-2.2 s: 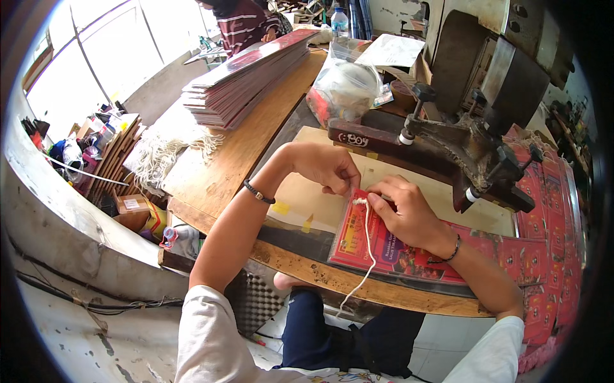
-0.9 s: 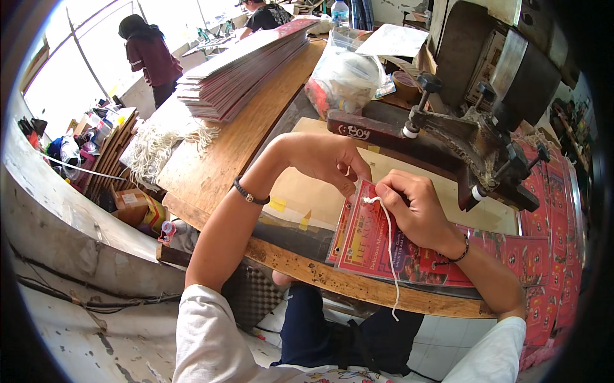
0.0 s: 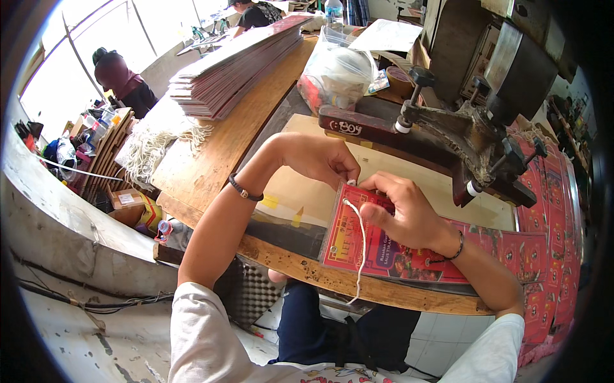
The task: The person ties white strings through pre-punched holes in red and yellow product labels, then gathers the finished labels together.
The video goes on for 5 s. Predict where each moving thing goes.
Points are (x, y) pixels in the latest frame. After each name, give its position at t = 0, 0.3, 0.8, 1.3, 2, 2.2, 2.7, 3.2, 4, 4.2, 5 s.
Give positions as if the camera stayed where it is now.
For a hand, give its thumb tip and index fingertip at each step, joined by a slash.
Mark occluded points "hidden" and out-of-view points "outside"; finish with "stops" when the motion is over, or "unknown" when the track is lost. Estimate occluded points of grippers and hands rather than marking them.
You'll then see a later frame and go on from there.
white string: (362, 225) (362, 216) (348, 202) (343, 203) (337, 203) (336, 205) (349, 203) (349, 204) (346, 202) (347, 201) (330, 191)
left hand: (341, 194)/(345, 195) (339, 194)/(341, 193) (300, 159)/(298, 162) (314, 175)/(336, 151) (250, 106)/(248, 100) (295, 119)/(303, 110) (335, 199)/(345, 193) (336, 206)/(337, 208) (327, 199)/(322, 200) (322, 198)/(315, 200) (269, 112)/(261, 124)
right hand: (359, 210)/(362, 192) (349, 223)/(359, 200) (354, 204)/(356, 199) (352, 205)/(357, 199) (353, 206)/(356, 204) (353, 206)/(357, 202) (358, 203)/(360, 199) (358, 203)/(359, 199) (358, 198)/(358, 202) stops

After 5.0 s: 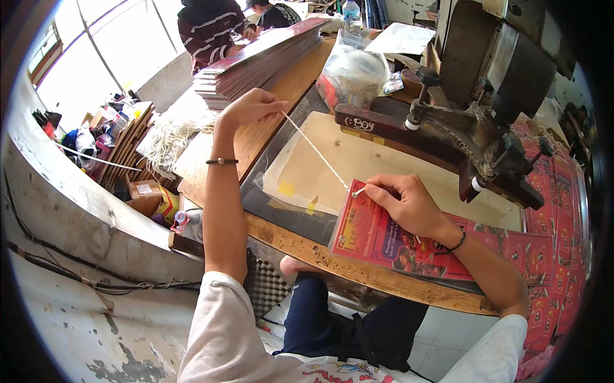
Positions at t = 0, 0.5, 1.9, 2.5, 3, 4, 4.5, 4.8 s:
red and yellow product label: (422, 251) (422, 254) (419, 256) (413, 239) (422, 215) (430, 225) (427, 232) (442, 246)
white string: (343, 184) (343, 192) (359, 194) (369, 190) (380, 154) (377, 163) (382, 172) (397, 156)
left hand: (289, 108)/(281, 120) (317, 142)/(321, 135) (343, 206)/(350, 204) (346, 203)/(351, 203) (371, 183)/(370, 190) (380, 175)/(386, 173) (381, 189)/(386, 178) (380, 202)/(396, 187)
right hand: (370, 189)/(368, 193) (368, 191)/(367, 194) (374, 191)/(372, 185) (387, 183)/(386, 195) (393, 144)/(378, 136) (383, 158)/(375, 153) (407, 160)/(394, 155) (402, 166)/(396, 147)

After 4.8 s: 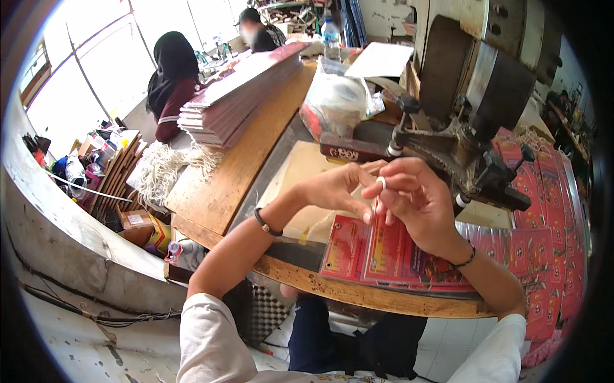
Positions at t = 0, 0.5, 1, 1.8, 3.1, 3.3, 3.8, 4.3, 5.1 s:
red and yellow product label: (432, 263) (444, 265) (454, 259) (431, 265) (474, 249) (489, 263) (446, 264) (459, 293) (448, 288)
white string: (382, 184) (394, 201) (396, 209) (384, 208) (362, 213) (381, 213) (300, 278) (324, 288) (339, 289)
left hand: (369, 229)/(384, 211) (395, 175)/(388, 189) (374, 244)/(396, 218) (374, 218)/(387, 202) (364, 171)/(366, 173) (337, 223)/(348, 190) (239, 321)/(238, 312) (343, 313)/(353, 312) (350, 316)/(363, 301)
right hand: (388, 195)/(380, 177) (403, 200)/(398, 200) (424, 197)/(419, 171) (396, 207)/(391, 199) (370, 274)/(355, 266) (381, 266)/(370, 258) (355, 276)/(352, 270) (354, 296)/(349, 286) (362, 310)/(356, 306)

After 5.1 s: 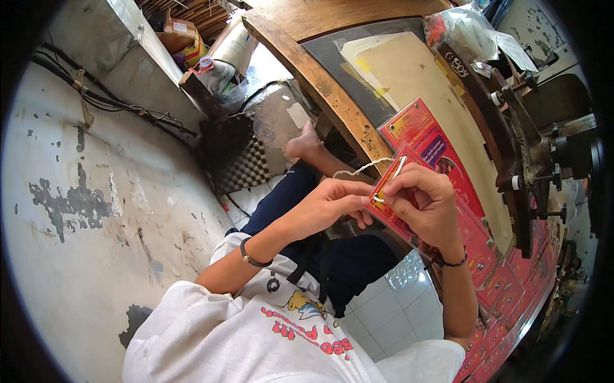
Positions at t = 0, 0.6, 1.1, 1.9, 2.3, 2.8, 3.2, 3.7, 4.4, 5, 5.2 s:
white string: (384, 161) (390, 161) (397, 165) (394, 168) (393, 167) (391, 169) (391, 166) (391, 164) (346, 153) (360, 146) (369, 140)
left hand: (368, 199)/(383, 196) (380, 194)/(380, 194) (374, 194)/(380, 195) (371, 194)/(379, 197) (355, 192)/(375, 194) (363, 190)/(377, 189) (358, 187)/(373, 184) (360, 187)/(370, 190) (342, 164)/(351, 160) (363, 152)/(369, 153) (358, 150)/(364, 147)
right hand: (387, 200)/(388, 190) (392, 196)/(393, 190) (388, 197)/(392, 191) (379, 209)/(383, 203) (375, 211)/(382, 206) (380, 210)/(386, 204) (380, 200)/(388, 193) (381, 197)/(389, 192) (376, 187)/(379, 169) (388, 178)/(390, 166) (420, 157)/(409, 154)

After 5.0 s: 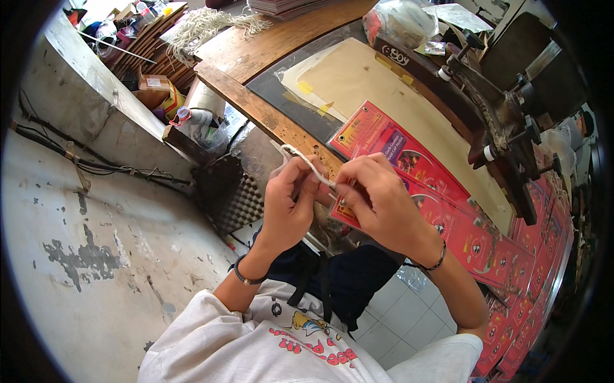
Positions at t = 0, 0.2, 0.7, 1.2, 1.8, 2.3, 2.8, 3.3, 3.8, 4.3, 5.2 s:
red and yellow product label: (445, 222) (443, 220) (439, 217) (438, 211) (457, 221) (447, 220) (446, 220) (443, 223) (451, 224) (456, 231) (454, 231)
white string: (312, 167) (321, 158) (317, 170) (305, 168) (325, 219) (327, 206) (311, 204) (306, 211) (332, 201) (324, 205) (328, 212)
left hand: (317, 171)/(323, 170) (314, 170)/(319, 166) (301, 162)/(306, 160) (269, 147)/(275, 144) (321, 183)/(327, 180) (332, 193)/(339, 186) (277, 169)/(283, 168) (304, 177)/(306, 175) (309, 176)/(315, 178) (312, 168)/(323, 155) (330, 183)/(333, 172)
right hand: (345, 190)/(344, 178) (367, 161)/(359, 161) (326, 212)/(331, 169) (335, 223)/(326, 167) (343, 235)/(336, 174) (327, 218)/(325, 177) (326, 219)/(324, 194) (315, 231)/(322, 214) (354, 191)/(345, 181) (348, 182)/(344, 158) (337, 192)/(344, 182)

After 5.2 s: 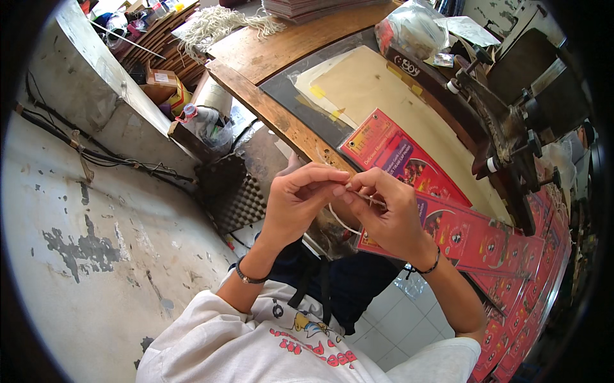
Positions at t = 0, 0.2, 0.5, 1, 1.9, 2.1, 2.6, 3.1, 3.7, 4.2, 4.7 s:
white string: (336, 214) (334, 215) (335, 214) (338, 205) (339, 209) (339, 210) (339, 218) (335, 214) (365, 207) (365, 205) (345, 209)
left hand: (338, 187)/(343, 176) (335, 192)/(343, 178) (335, 186)/(340, 176) (330, 179)/(329, 167) (328, 182)/(324, 173) (332, 187)/(321, 177) (339, 195)/(331, 192) (339, 190)/(330, 186) (348, 195)/(348, 183) (353, 197)/(351, 187) (339, 180)/(344, 169)
right hand: (346, 195)/(352, 186) (347, 196)/(350, 185) (343, 199)/(346, 184) (345, 196)/(345, 175) (351, 190)/(348, 180) (351, 192)/(348, 185) (347, 196)/(346, 180) (353, 197)/(351, 182) (366, 178)/(357, 166) (368, 173)/(358, 159) (359, 181)/(357, 169)

